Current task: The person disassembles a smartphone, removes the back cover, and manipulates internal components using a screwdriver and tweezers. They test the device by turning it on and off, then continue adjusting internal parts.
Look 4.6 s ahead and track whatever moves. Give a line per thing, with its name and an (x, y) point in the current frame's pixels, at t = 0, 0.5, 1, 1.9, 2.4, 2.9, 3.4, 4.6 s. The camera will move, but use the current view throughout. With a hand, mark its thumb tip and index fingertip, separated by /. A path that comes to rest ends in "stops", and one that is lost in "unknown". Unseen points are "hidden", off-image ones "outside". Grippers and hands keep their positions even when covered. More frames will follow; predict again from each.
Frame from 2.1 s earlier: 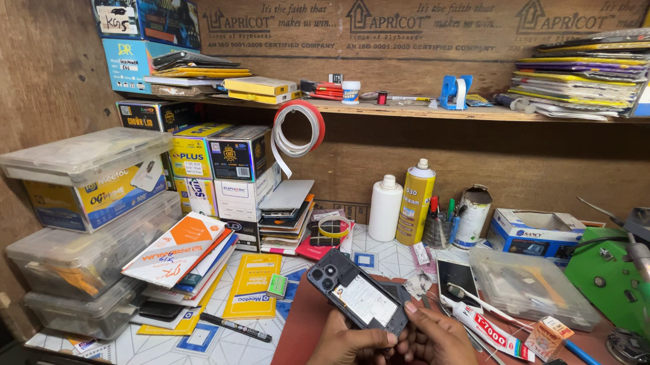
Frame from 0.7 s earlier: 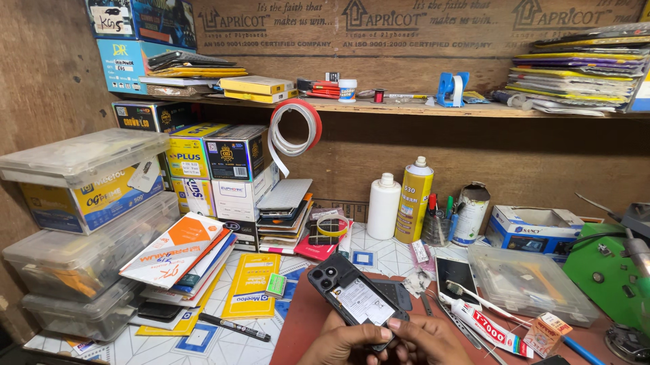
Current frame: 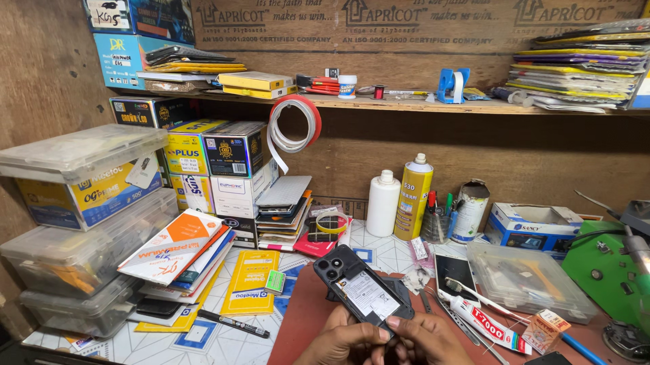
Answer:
left hand: (382, 334)/(385, 311) (376, 329)/(388, 301) (378, 331)/(394, 299) (383, 332)/(394, 285) (380, 328)/(392, 289) (384, 324)/(389, 296) (384, 323)/(390, 295) (385, 322)/(385, 312)
right hand: (397, 320)/(400, 335) (399, 320)/(403, 340) (398, 316)/(398, 339) (412, 303)/(398, 297) (402, 312)/(403, 336) (397, 314)/(395, 333) (400, 311)/(399, 337) (401, 311)/(400, 330)

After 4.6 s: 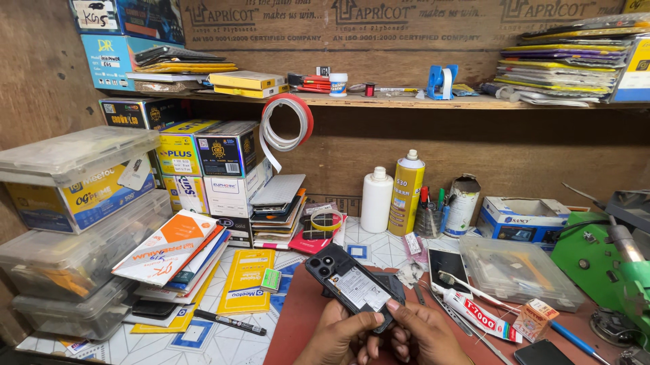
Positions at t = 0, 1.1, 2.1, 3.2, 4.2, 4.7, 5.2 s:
black plastic inner phone frame: (346, 280) (346, 281) (348, 284) (360, 273) stops
left hand: (378, 316)/(379, 307) (373, 319)/(379, 308) (373, 311)/(374, 282) (372, 295)/(375, 284) (370, 291)/(368, 285) (375, 294)/(370, 288) (366, 290)/(370, 294)
right hand: (395, 305)/(394, 324) (395, 306)/(390, 323) (401, 301)/(387, 311) (391, 321)/(386, 311) (393, 329)/(393, 309) (393, 329)/(397, 309) (386, 333)/(390, 314)

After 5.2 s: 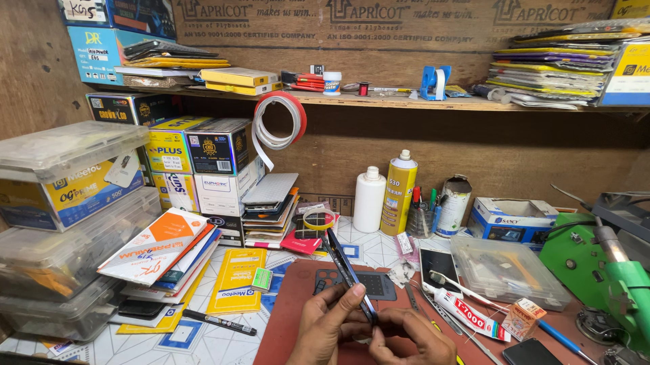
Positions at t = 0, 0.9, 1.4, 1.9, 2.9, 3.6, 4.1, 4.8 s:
opened smartphone with white battery label: (350, 277) (344, 282) (339, 287) (346, 295) (343, 300) (337, 298) stops
black plastic inner phone frame: (353, 275) (352, 280) (349, 283) (361, 300) (402, 267) (426, 273) stops
metal tweezers: (412, 299) (412, 299) (412, 299) (412, 299) (412, 299) (412, 299) (412, 299) (398, 306)
left hand: (358, 290)/(362, 294) (353, 286)/(306, 256) (355, 290)/(309, 254) (350, 289)/(329, 261) (322, 285)/(330, 263) (319, 283)/(325, 263) (316, 283)/(345, 269) (316, 278)/(364, 280)
right hand: (377, 332)/(382, 314) (378, 332)/(380, 308) (382, 336)/(380, 310) (380, 344)/(377, 314) (423, 308)/(444, 292) (456, 307)/(469, 285) (424, 317)/(429, 296) (412, 318)/(419, 309)

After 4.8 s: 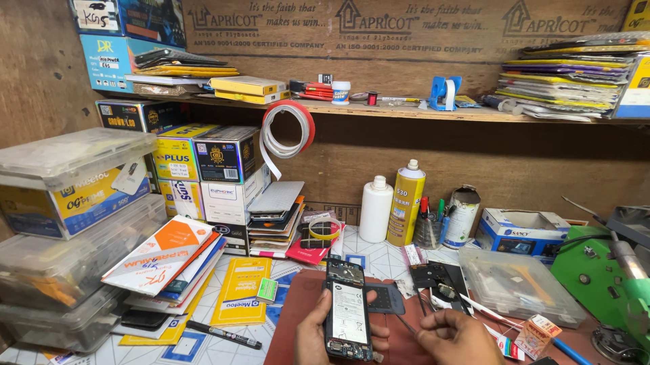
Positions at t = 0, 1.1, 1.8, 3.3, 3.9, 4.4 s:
metal tweezers: (412, 330) (407, 318) (399, 327) stops
left hand: (323, 292)/(372, 295) (328, 291)/(363, 288) (332, 289)/(362, 285) (327, 288)/(355, 286) (326, 289)/(363, 282) (326, 289)/(360, 283)
right hand: (421, 336)/(428, 326) (408, 324)/(397, 313) (397, 337)/(387, 323) (393, 338)/(387, 327) (401, 334)/(394, 319) (400, 334)/(393, 320)

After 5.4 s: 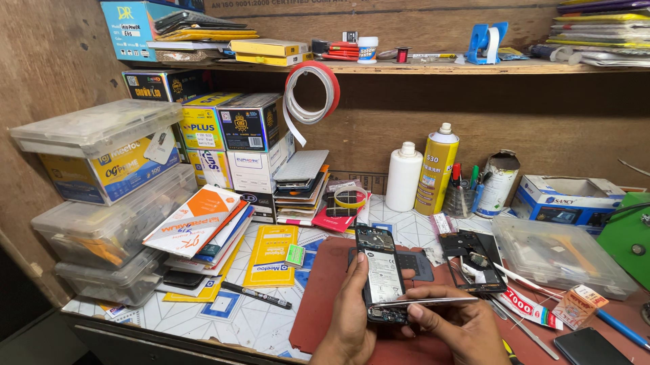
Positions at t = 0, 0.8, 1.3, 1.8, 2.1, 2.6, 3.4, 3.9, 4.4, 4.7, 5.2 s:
right hand: (418, 311)/(410, 298) (423, 307)/(416, 297) (427, 308)/(419, 295) (425, 309)/(417, 297) (429, 306)/(424, 291) (428, 307)/(421, 291) (428, 309)/(421, 294) (429, 309)/(421, 294) (427, 309)/(421, 294) (429, 309)/(422, 294) (420, 314)/(414, 300)

